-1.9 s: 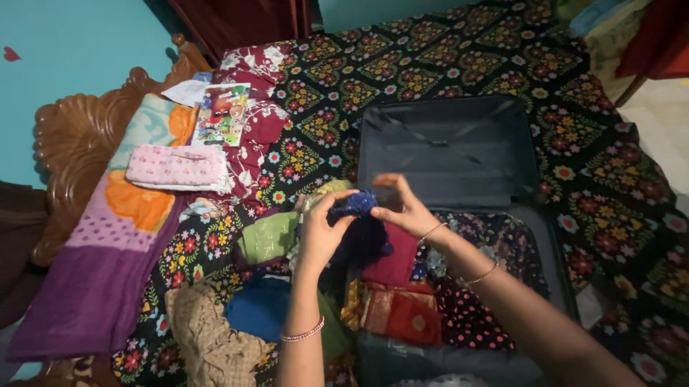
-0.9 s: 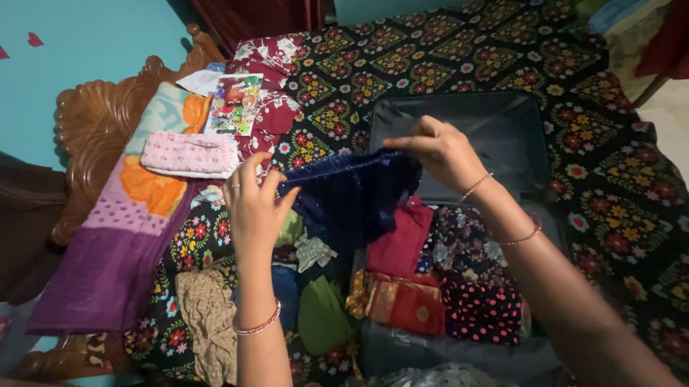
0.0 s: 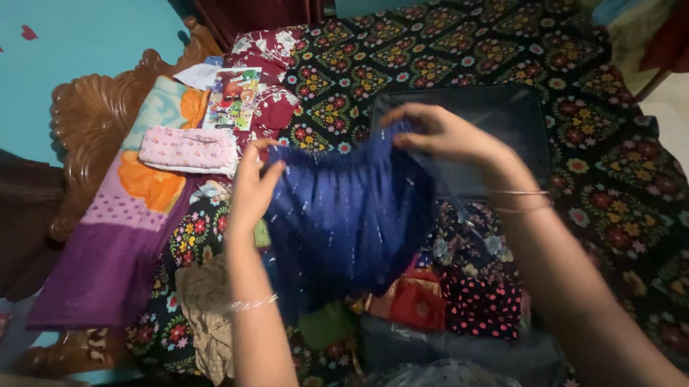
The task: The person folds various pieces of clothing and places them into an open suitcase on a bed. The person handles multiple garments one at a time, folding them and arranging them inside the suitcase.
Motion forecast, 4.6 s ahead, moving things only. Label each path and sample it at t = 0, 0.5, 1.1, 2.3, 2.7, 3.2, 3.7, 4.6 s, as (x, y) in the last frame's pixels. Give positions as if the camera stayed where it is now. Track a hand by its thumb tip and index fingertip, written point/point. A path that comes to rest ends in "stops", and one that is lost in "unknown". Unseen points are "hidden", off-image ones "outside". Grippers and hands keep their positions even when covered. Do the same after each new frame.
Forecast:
navy sparkly garment: (344, 220) (342, 210) (345, 166) (342, 165) (346, 157) (382, 159) (390, 239) (374, 223)
left hand: (282, 168)/(277, 145) (340, 157)/(291, 113) (340, 203)/(320, 182) (349, 215)/(338, 215) (387, 222)/(331, 197) (337, 218)/(332, 200) (398, 273)/(412, 261) (327, 211)/(339, 208)
right hand: (402, 144)/(393, 121) (347, 154)/(322, 96) (395, 87)/(345, 61) (346, 51)/(319, 20) (356, 73)/(314, 34) (438, 67)/outside (322, 134)/(302, 108) (392, 189)/(389, 194)

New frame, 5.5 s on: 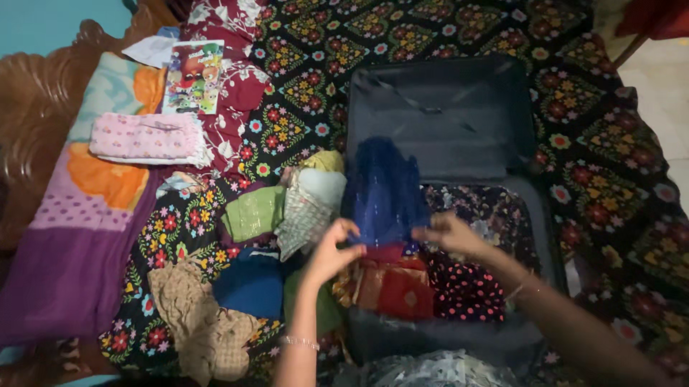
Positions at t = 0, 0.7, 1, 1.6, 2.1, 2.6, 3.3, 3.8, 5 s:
navy sparkly garment: (384, 196) (390, 211) (391, 203) (390, 207) (386, 212) stops
cream patterned pants: (303, 223) (303, 223) (303, 223) (303, 223) (303, 223) (296, 221) (289, 214) (319, 233) (302, 228)
left hand: (363, 250)/(355, 233) (371, 223)/(367, 206) (388, 254)/(389, 229) (402, 273)/(396, 239) (335, 244)/(316, 230) (303, 261)/(283, 252) (308, 237)/(268, 188) (299, 210)/(294, 182) (290, 127)/(244, 98)
right hand: (416, 237)/(422, 243) (414, 216)/(419, 197) (397, 242)/(381, 213) (398, 258)/(381, 216) (396, 269)/(385, 215) (397, 266)/(384, 211) (348, 217)/(347, 191) (341, 199)/(340, 177) (304, 156)/(277, 77)

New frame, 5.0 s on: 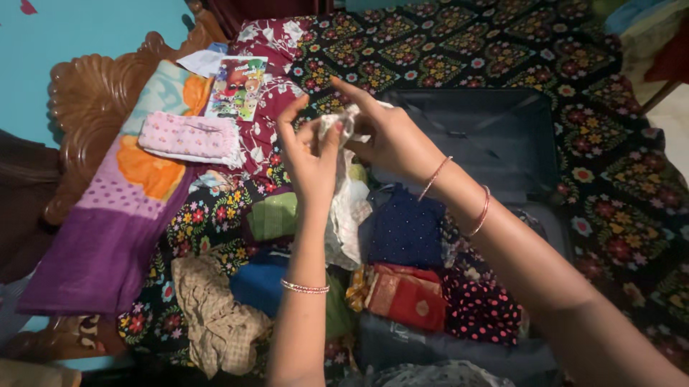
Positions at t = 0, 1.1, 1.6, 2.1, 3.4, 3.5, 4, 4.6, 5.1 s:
cream patterned pants: (347, 188) (355, 119) (443, 143) (404, 221) (385, 242) (387, 243) (416, 180) (420, 255) (425, 243)
left hand: (337, 124)/(304, 100) (288, 155)/(284, 147) (347, 210)/(341, 196) (423, 295)/(419, 265) (356, 246)/(326, 216) (354, 234)/(316, 197) (374, 170)/(320, 125) (385, 297)/(389, 274) (382, 260)/(372, 240)
right hand: (346, 147)/(334, 84) (431, 31)/(440, 2) (513, 109)/(532, 97) (424, 210)/(410, 171) (431, 249)/(429, 234) (435, 238)/(433, 225) (456, 172)/(475, 156) (441, 314)/(448, 306) (421, 269)/(420, 227)

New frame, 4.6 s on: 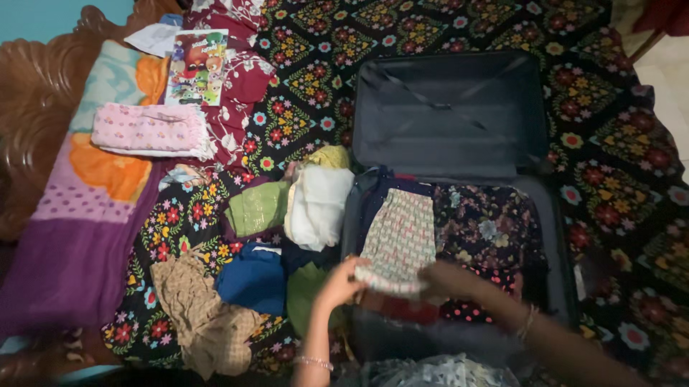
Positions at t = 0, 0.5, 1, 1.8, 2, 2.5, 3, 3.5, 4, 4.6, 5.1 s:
cream patterned pants: (398, 241) (402, 226) (411, 212) stops
white garment with gold trim: (318, 206) (318, 206) (319, 215) (223, 223) (152, 246) (165, 270) stops
plain navy leggings: (309, 258) (309, 258) (309, 258) (309, 258) (309, 258) (305, 248) (316, 234) (372, 223) (395, 250) (406, 256) (398, 250)
left hand: (366, 286)/(369, 262) (361, 247)/(349, 227) (331, 251)/(297, 254) (193, 260)/(193, 262) (171, 272)/(157, 278) (332, 269)/(316, 256) (321, 251)/(331, 250) (347, 229)/(353, 228) (391, 243)/(388, 236) (391, 245)/(387, 227) (353, 222)/(373, 221)
right hand: (424, 297)/(430, 287) (401, 252)/(397, 209) (401, 263)/(393, 223) (410, 260)/(394, 224) (408, 261)/(394, 224) (405, 261)/(392, 223) (376, 222)/(374, 224) (387, 237)/(378, 218) (397, 266)/(397, 256) (400, 238)/(398, 232) (400, 239)/(397, 215)

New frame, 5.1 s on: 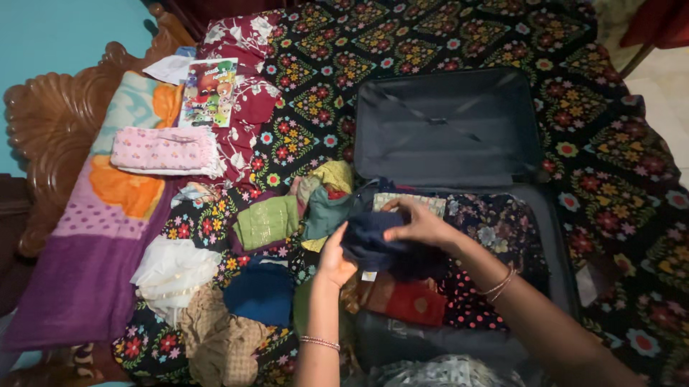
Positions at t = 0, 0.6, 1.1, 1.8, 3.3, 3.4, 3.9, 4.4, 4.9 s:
plain navy leggings: (385, 244) (395, 248) (388, 237) (385, 222) (385, 232) (387, 235) (378, 228) (389, 234) (374, 223)
left hand: (346, 223)/(366, 222) (372, 239)/(379, 236) (350, 205)/(369, 203) (343, 194)/(366, 191) (360, 219)/(360, 216) (356, 218)/(358, 215) (350, 208)/(361, 203) (356, 219)/(370, 217) (337, 219)/(355, 204)
right hand: (389, 236)/(386, 214) (405, 208)/(393, 215) (386, 223)/(386, 208) (388, 199)/(387, 183) (403, 205)/(390, 189) (401, 204)/(387, 189) (391, 213)/(387, 205) (410, 197)/(400, 189) (410, 202)/(405, 190)

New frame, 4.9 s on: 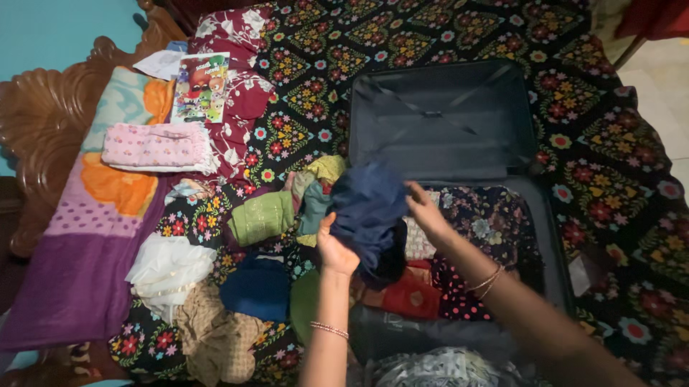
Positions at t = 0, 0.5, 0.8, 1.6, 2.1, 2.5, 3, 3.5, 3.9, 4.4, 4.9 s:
plain navy leggings: (369, 218) (371, 229) (367, 233) (391, 226) (384, 218) (390, 228) (393, 220) (388, 228) stops
left hand: (332, 214)/(350, 199) (339, 216)/(351, 209) (350, 222)/(354, 219) (303, 231)/(322, 230) (321, 198)/(348, 195) (365, 228)/(384, 238) (342, 219)/(367, 214) (370, 242)/(363, 234) (343, 232)/(362, 222) (368, 234)/(372, 227) (347, 223)/(366, 217)
right hand: (405, 197)/(400, 185) (396, 195)/(394, 193) (385, 225)/(381, 211) (547, 103)/(580, 80) (379, 269)/(375, 249) (382, 256)/(383, 245) (396, 245)/(401, 235) (401, 230)/(393, 232) (401, 214)/(392, 212) (405, 215)/(390, 218) (405, 211)/(397, 209)

